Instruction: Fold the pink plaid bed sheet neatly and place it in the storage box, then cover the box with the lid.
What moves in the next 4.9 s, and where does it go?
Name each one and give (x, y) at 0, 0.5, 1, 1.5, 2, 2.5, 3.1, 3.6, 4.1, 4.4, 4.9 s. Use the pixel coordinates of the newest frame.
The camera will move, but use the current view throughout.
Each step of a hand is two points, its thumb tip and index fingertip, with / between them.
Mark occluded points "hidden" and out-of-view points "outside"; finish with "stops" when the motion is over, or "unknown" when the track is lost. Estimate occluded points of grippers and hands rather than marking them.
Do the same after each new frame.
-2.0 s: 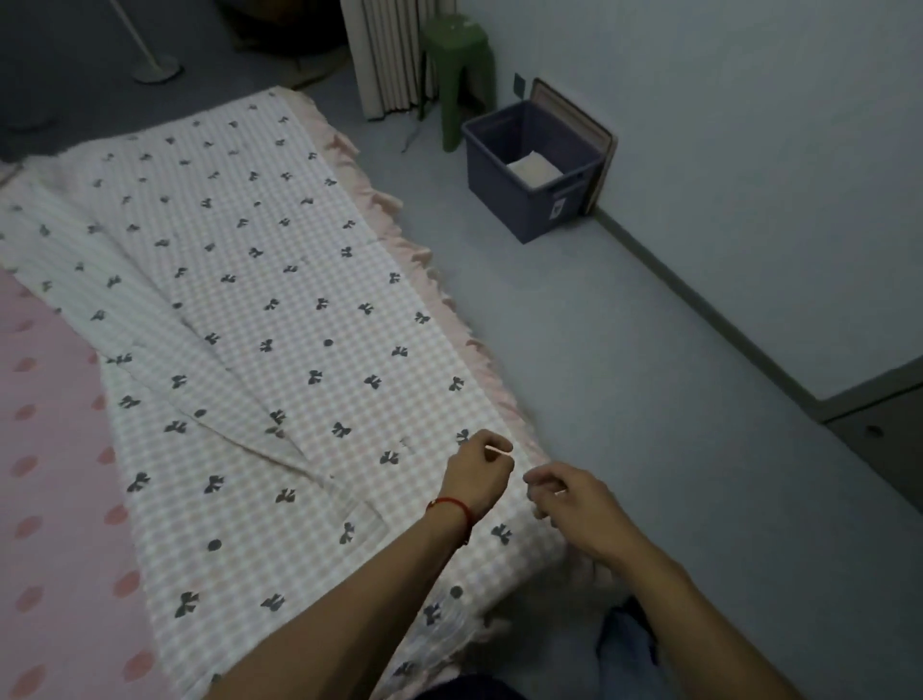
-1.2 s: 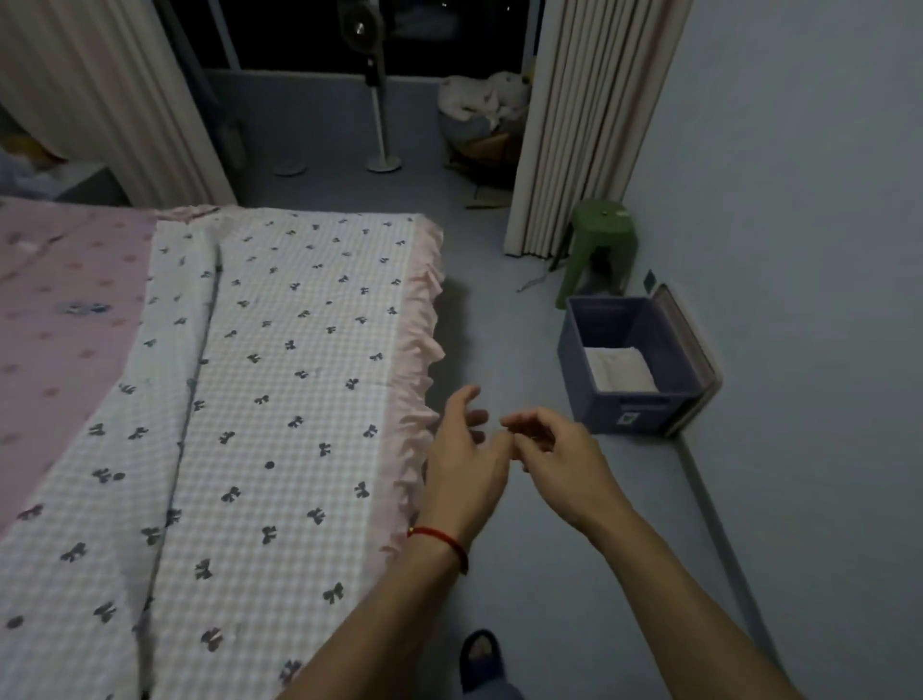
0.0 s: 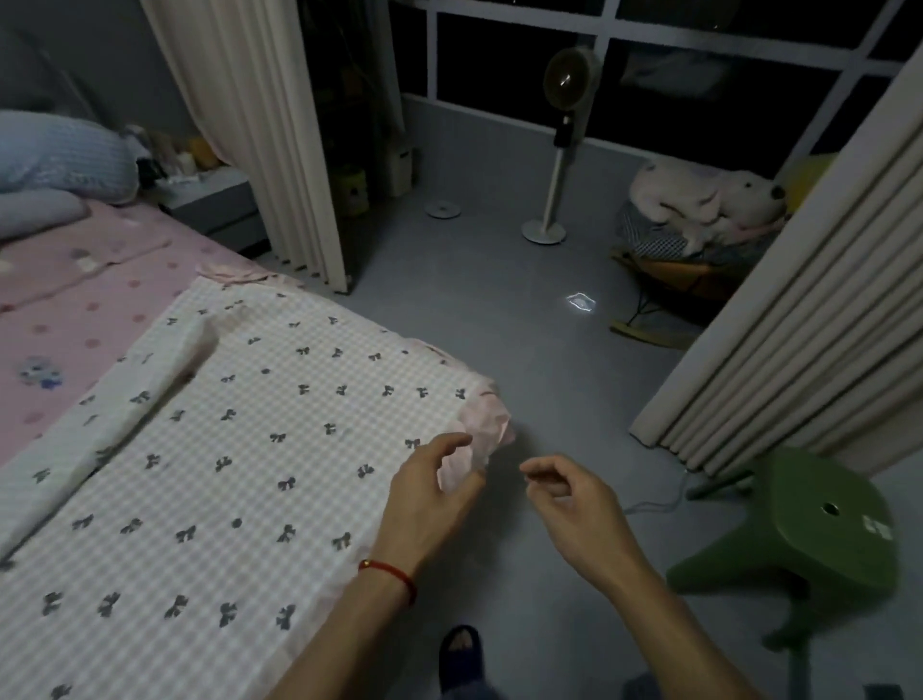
pink plaid bed sheet with bows: (216, 476) (216, 476) (216, 476) (216, 476) (216, 476) (201, 458) (212, 437) (238, 405) (254, 419) (283, 414) (304, 439)
left hand: (479, 461)/(473, 429) (508, 273)/(502, 267) (436, 230)/(427, 229) (327, 208)/(310, 210) (242, 228)/(228, 236) (233, 264)/(226, 275) (288, 281)/(286, 285) (337, 306)/(347, 314) (380, 339)/(383, 341) (422, 360)/(426, 366) (444, 416)/(453, 423)
right hand: (530, 482)/(520, 470) (528, 285)/(523, 281) (462, 227)/(456, 223) (362, 225)/(359, 228) (231, 245)/(228, 251) (213, 277)/(210, 279) (271, 281)/(256, 274) (405, 278)/(396, 271) (438, 298)/(424, 298) (479, 309)/(463, 306) (481, 381)/(483, 379)

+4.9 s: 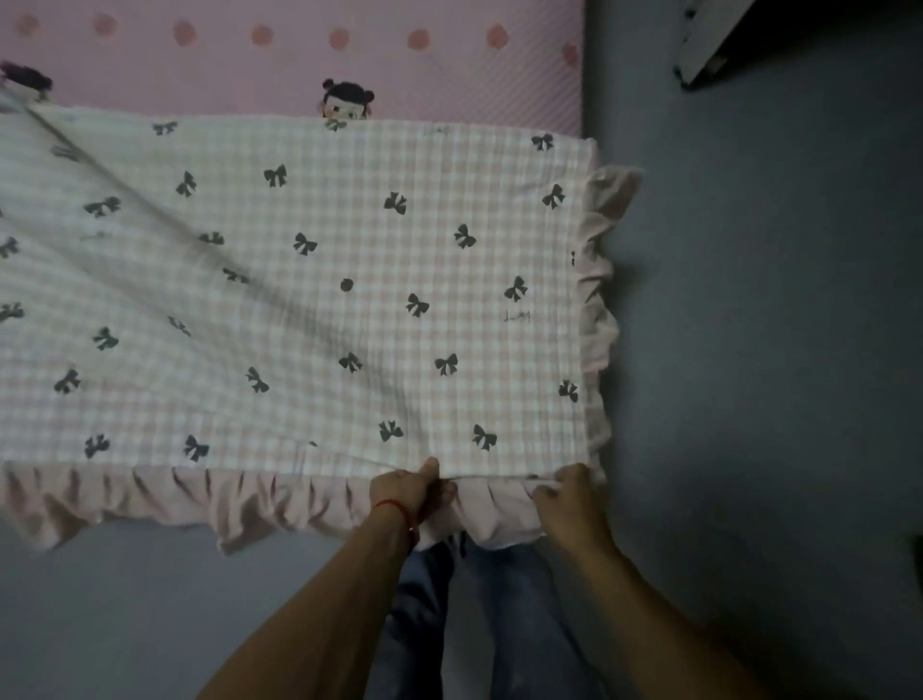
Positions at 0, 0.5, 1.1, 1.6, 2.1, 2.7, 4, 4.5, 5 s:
pink plaid bed sheet with bows: (260, 303) (104, 312) outside (47, 299) outside outside outside outside outside
left hand: (437, 468)/(437, 487) (341, 523)/(352, 535) outside (6, 315)/(25, 330) outside outside outside outside outside
right hand: (544, 492)/(554, 490) (407, 487)/(410, 474) (95, 467)/(93, 471) (159, 380)/(161, 380) (153, 465)/(147, 470) outside outside outside outside

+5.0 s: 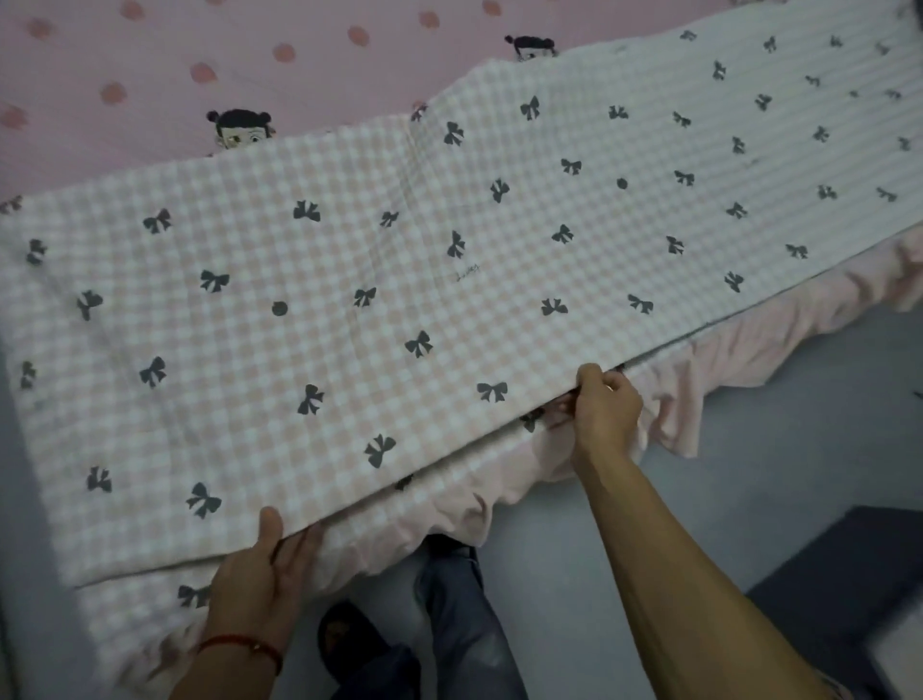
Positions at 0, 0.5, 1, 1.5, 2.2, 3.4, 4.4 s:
pink plaid bed sheet with bows: (505, 274) (495, 284) (393, 319) (337, 341) (395, 292) (335, 322) (77, 134)
left hand: (244, 505)/(277, 493) (309, 527)/(343, 526) (5, 577)/(59, 543) (77, 662)/(95, 639) (215, 358)/(194, 259) (180, 353)/(193, 265) outside
right hand: (581, 379)/(581, 386) (577, 391)/(573, 401) (377, 467)/(379, 483) (360, 507)/(364, 518) (287, 452)/(306, 360) (143, 587)/(189, 621) outside

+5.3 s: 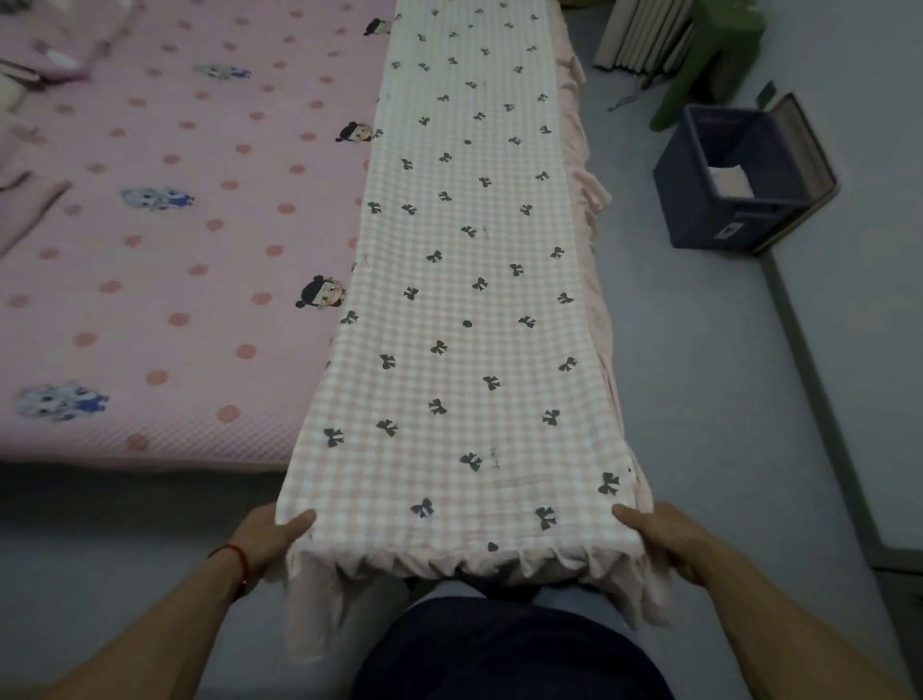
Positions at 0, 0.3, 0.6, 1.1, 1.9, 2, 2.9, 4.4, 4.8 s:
pink plaid bed sheet with bows: (469, 267) (482, 265) (493, 260) (481, 200) (477, 274) (476, 268) (477, 284) (479, 201) (472, 162)
left hand: (315, 514)/(313, 516) (305, 511)/(299, 521) (303, 501)/(281, 515) (301, 354)/(293, 368) (345, 309)/(340, 311) (339, 303)/(330, 312) (342, 364)/(328, 375) (355, 309)/(349, 298) (369, 197)/(347, 181)
right hand: (611, 512)/(617, 519) (620, 542)/(625, 537) (646, 530)/(670, 506) (637, 394)/(657, 376) (578, 324)/(586, 324) (589, 313)/(602, 312) (515, 375)/(524, 347) (568, 332)/(569, 333) (569, 236)/(572, 225)

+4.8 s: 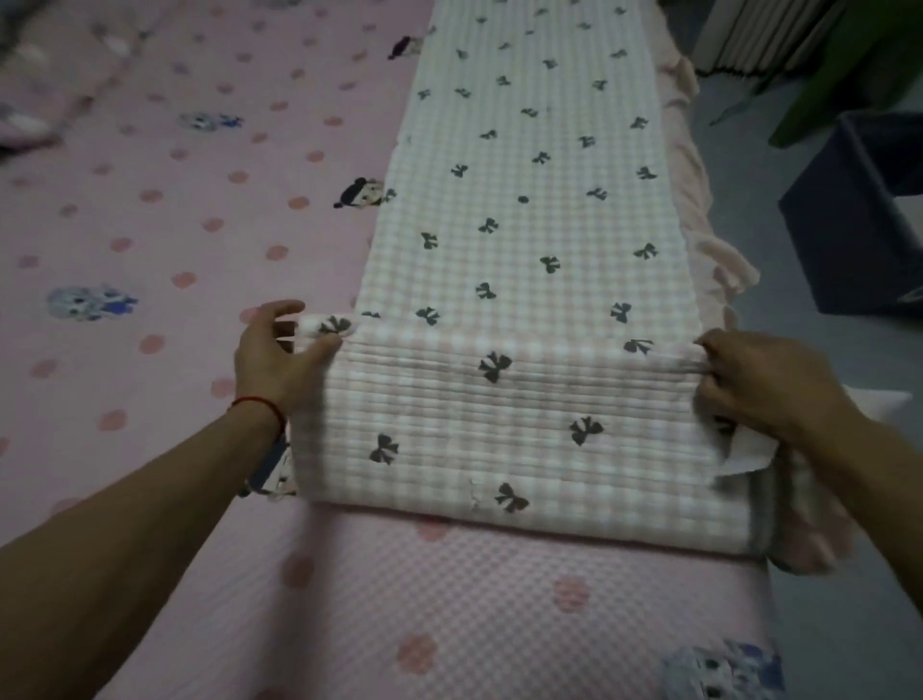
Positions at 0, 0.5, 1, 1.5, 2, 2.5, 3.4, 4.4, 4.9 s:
pink plaid bed sheet with bows: (526, 260) (524, 293) (536, 288) (577, 295) (521, 289) (519, 294) (576, 255) (616, 120) (567, 142)
left hand: (340, 330)/(304, 300) (366, 333)/(353, 332) (366, 330)/(352, 329) (475, 346)/(432, 332) (478, 353)/(431, 344) (475, 355)/(429, 347) (577, 451)/(549, 497) (605, 140)/(546, 151) (569, 225)/(534, 215)
right hand: (712, 388)/(719, 368) (656, 366)/(673, 337) (658, 371)/(677, 340) (652, 343)/(667, 304) (579, 358)/(560, 322) (577, 358)/(557, 325) (635, 317)/(612, 336) (637, 158)/(636, 185) (634, 185)/(613, 190)

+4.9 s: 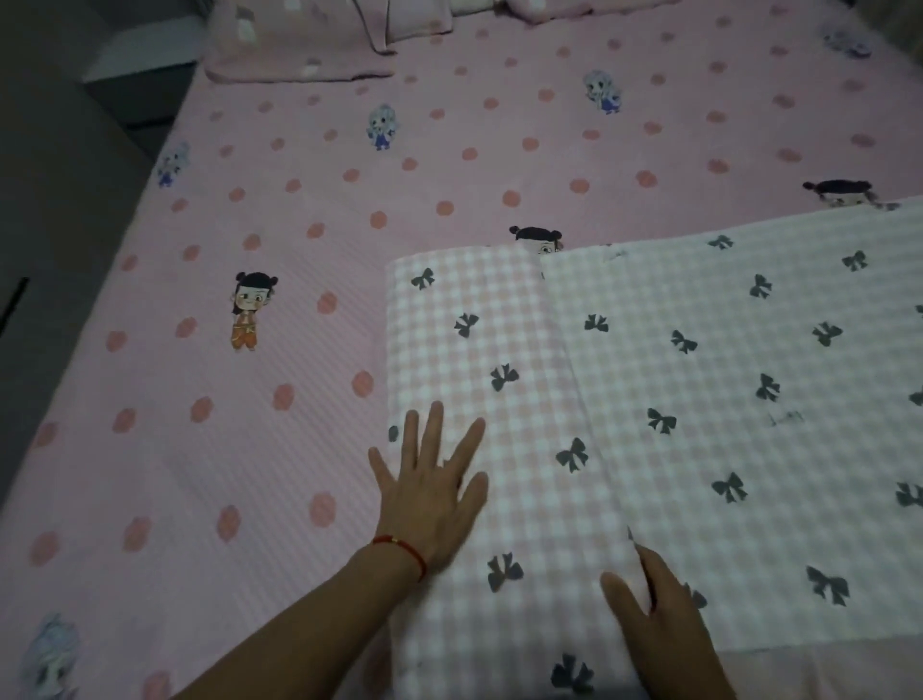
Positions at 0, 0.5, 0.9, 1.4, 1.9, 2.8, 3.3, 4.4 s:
pink plaid bed sheet with bows: (635, 440) (595, 418) (578, 406) (626, 422) (900, 410) outside (884, 405) (843, 388)
left hand: (481, 468)/(476, 417) (497, 444)/(488, 397) (499, 451)/(490, 406) (467, 435)/(432, 445) (749, 368)/(674, 315) (754, 454)/(723, 395) (717, 282)/(697, 239) (685, 382)/(633, 358)
right hand: (604, 569)/(612, 541) (537, 449)/(560, 396) (534, 443)/(559, 397) (540, 455)/(556, 394) (749, 433)/(717, 454) (904, 454)/(888, 445) (785, 343)/(797, 290) (737, 351)/(747, 306)

